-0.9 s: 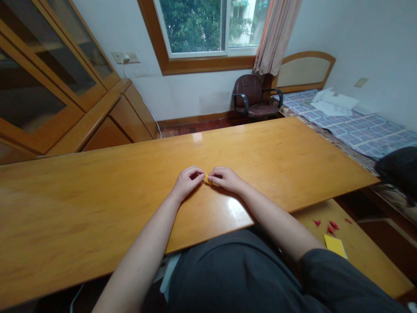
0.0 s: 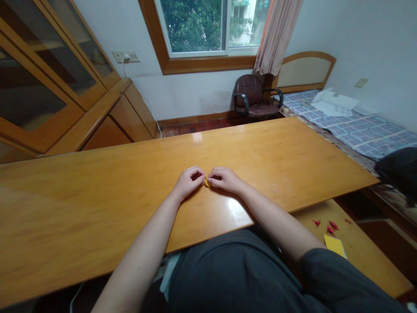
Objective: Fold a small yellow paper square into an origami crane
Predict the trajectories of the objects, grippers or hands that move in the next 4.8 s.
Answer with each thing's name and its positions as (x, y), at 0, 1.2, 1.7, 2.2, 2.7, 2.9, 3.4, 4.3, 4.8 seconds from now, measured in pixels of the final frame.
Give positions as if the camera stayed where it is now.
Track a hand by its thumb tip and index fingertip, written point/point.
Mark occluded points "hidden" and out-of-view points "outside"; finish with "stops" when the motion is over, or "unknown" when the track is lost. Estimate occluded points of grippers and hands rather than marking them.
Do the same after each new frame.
small folded yellow origami paper: (207, 181) (207, 179) (208, 177) (206, 176) (206, 171) stops
right hand: (209, 181)/(208, 183) (210, 179)/(210, 181) (211, 177)/(211, 179) (209, 176)/(209, 177) (210, 173)/(211, 177) (211, 171)/(212, 175) (213, 170)/(214, 173) (210, 173)/(210, 173) (210, 174)/(211, 174)

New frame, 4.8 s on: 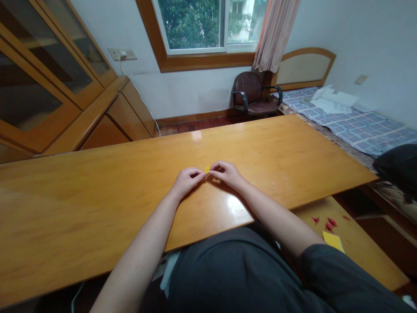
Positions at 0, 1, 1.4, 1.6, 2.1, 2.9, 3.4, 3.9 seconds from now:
left hand: (207, 175)/(206, 179) (209, 172)/(203, 167) (209, 173)/(206, 169) stops

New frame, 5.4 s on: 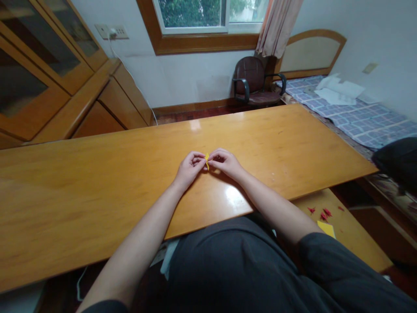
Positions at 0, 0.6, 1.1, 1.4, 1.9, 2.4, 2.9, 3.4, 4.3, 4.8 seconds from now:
small folded yellow origami paper: (207, 160) (207, 159) (207, 162) (208, 162) (207, 158) (207, 162) (206, 164) (207, 157) (200, 149) (200, 150)
left hand: (208, 161)/(203, 158) (206, 161)/(203, 158) (207, 161)/(203, 157) (207, 161)/(202, 157) (208, 162)/(206, 163) (208, 164)/(205, 166) (207, 164)/(204, 167) (206, 161)/(205, 162) (200, 146)/(199, 149) (199, 151)/(198, 153)
right hand: (209, 163)/(209, 162) (209, 159)/(211, 160) (208, 159)/(210, 161) (208, 159)/(210, 161) (209, 159)/(210, 161) (208, 162)/(210, 164) (207, 162)/(209, 164) (207, 160)/(209, 161) (200, 146)/(202, 149) (201, 151)/(202, 152)

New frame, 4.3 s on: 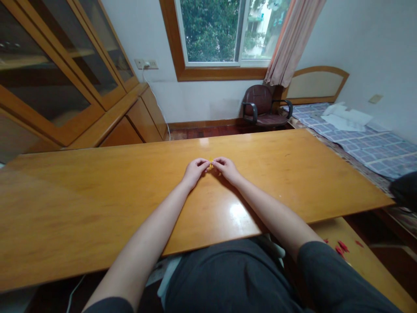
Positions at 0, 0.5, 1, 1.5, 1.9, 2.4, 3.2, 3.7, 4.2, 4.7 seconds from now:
left hand: (212, 163)/(209, 166) (210, 167)/(209, 168) (210, 169)/(208, 172) (210, 169)/(208, 168) (210, 169)/(209, 166) (209, 168)/(209, 167) (208, 167)/(204, 165) (209, 168)/(204, 165) (210, 169)/(206, 167) (212, 172)/(207, 167)
right hand: (211, 163)/(213, 166) (211, 167)/(212, 168) stops

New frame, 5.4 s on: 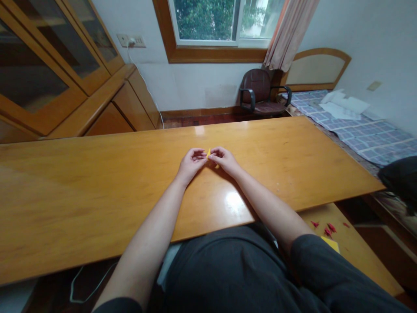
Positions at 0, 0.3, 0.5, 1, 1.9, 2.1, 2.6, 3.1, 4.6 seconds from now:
small folded yellow origami paper: (208, 154) (209, 154) (208, 154) (207, 155) (205, 161) (203, 161) (205, 161) (207, 156) (206, 161)
right hand: (208, 157)/(211, 154) (208, 157)/(210, 155) (208, 158)/(210, 155) (207, 158)/(209, 160) (206, 162)/(206, 162) (205, 162)/(205, 162) (207, 161)/(208, 164) (209, 158)/(210, 161) (206, 161)/(207, 164)

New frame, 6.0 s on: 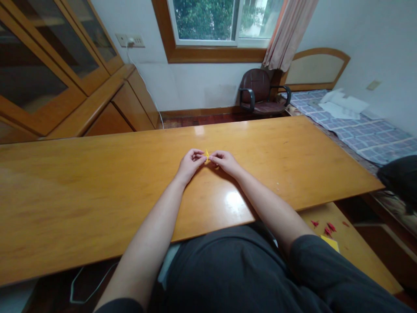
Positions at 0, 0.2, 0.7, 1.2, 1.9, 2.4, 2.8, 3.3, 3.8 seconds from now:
left hand: (208, 159)/(203, 155) (208, 160)/(203, 155) (207, 160)/(202, 156) (206, 159)/(201, 156) (208, 160)/(209, 157) (209, 159)/(209, 159) (207, 159)/(207, 159) (208, 160)/(206, 163) (208, 161)/(206, 164)

